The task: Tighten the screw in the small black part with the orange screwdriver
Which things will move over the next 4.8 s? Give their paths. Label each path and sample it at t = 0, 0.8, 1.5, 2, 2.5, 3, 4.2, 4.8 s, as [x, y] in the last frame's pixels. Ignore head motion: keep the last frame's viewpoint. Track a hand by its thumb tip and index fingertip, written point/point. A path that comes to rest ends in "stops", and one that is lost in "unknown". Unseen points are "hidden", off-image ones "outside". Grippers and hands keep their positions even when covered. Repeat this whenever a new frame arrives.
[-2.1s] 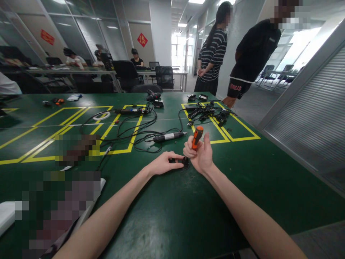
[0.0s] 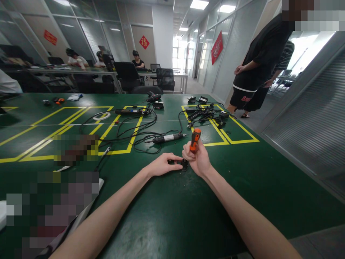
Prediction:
orange and black screwdriver: [195, 141] [195, 141] [192, 137] [190, 138] [187, 138] [182, 138] [184, 143] [188, 139]
left hand: [183, 168]/[184, 163] [183, 168]/[184, 163] [184, 169]/[185, 162] [182, 163]/[183, 159] [185, 141]/[189, 120] [187, 142]/[188, 131] [196, 141]/[193, 129] [191, 141]/[197, 140]
right hand: [198, 136]/[189, 153] [196, 136]/[190, 151] [196, 136]/[185, 145] [194, 137]/[184, 146] [190, 137]/[181, 142] [189, 169]/[183, 154] [191, 170]/[184, 158] [191, 171]/[183, 159]

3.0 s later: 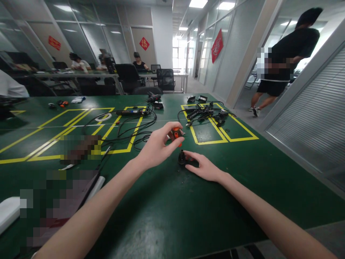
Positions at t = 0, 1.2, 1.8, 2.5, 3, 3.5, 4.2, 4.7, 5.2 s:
orange and black screwdriver: [177, 136] [180, 140] [184, 137] [176, 138] [173, 140] [171, 137] [180, 140] [179, 138] [178, 140]
left hand: [183, 140]/[183, 129] [191, 139]/[189, 127] [187, 139]/[193, 138] [180, 142]/[189, 140] [172, 143]/[186, 140] [177, 140]/[188, 136] [179, 143]/[191, 143] [181, 140]/[191, 136] [181, 140]/[191, 134]

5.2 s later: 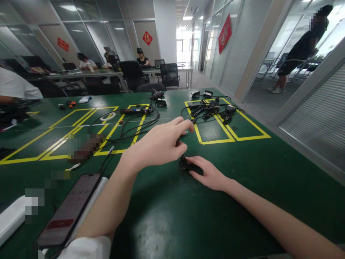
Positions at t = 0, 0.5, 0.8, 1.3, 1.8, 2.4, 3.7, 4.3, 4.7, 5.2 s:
left hand: [182, 142]/[192, 135] [185, 139]/[196, 136] [184, 140]/[196, 136] [183, 140]/[191, 137] [182, 143]/[196, 136] [183, 144]/[198, 134] [186, 138]/[196, 133] [185, 143]/[202, 132] [187, 140]/[203, 132] [190, 142]/[201, 134]
right hand: [192, 172]/[184, 160] [192, 172]/[183, 160] [192, 171]/[184, 161] [192, 171]/[184, 160] [191, 170]/[184, 157] [187, 171]/[183, 154] stops

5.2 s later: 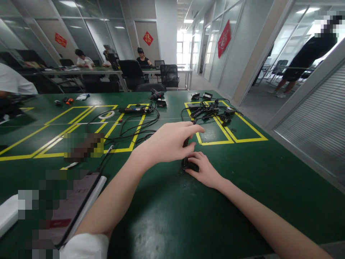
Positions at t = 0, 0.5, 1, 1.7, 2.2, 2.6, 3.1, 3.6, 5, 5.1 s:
left hand: [192, 143]/[203, 134] [189, 142]/[204, 136] [193, 141]/[204, 136] [190, 141]/[202, 133] [191, 142]/[203, 138] [191, 143]/[203, 139] [192, 143]/[205, 137] [191, 144]/[204, 140] stops

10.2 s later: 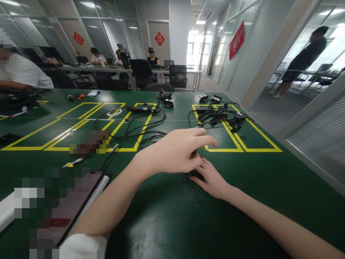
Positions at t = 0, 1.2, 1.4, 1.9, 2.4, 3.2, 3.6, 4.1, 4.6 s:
left hand: [196, 152]/[214, 148] [199, 151]/[210, 150] [201, 159]/[210, 156] [194, 155]/[203, 154] [196, 151]/[210, 150] [199, 151]/[219, 140] [195, 154]/[215, 142] [196, 153]/[214, 140] [194, 151]/[215, 139]

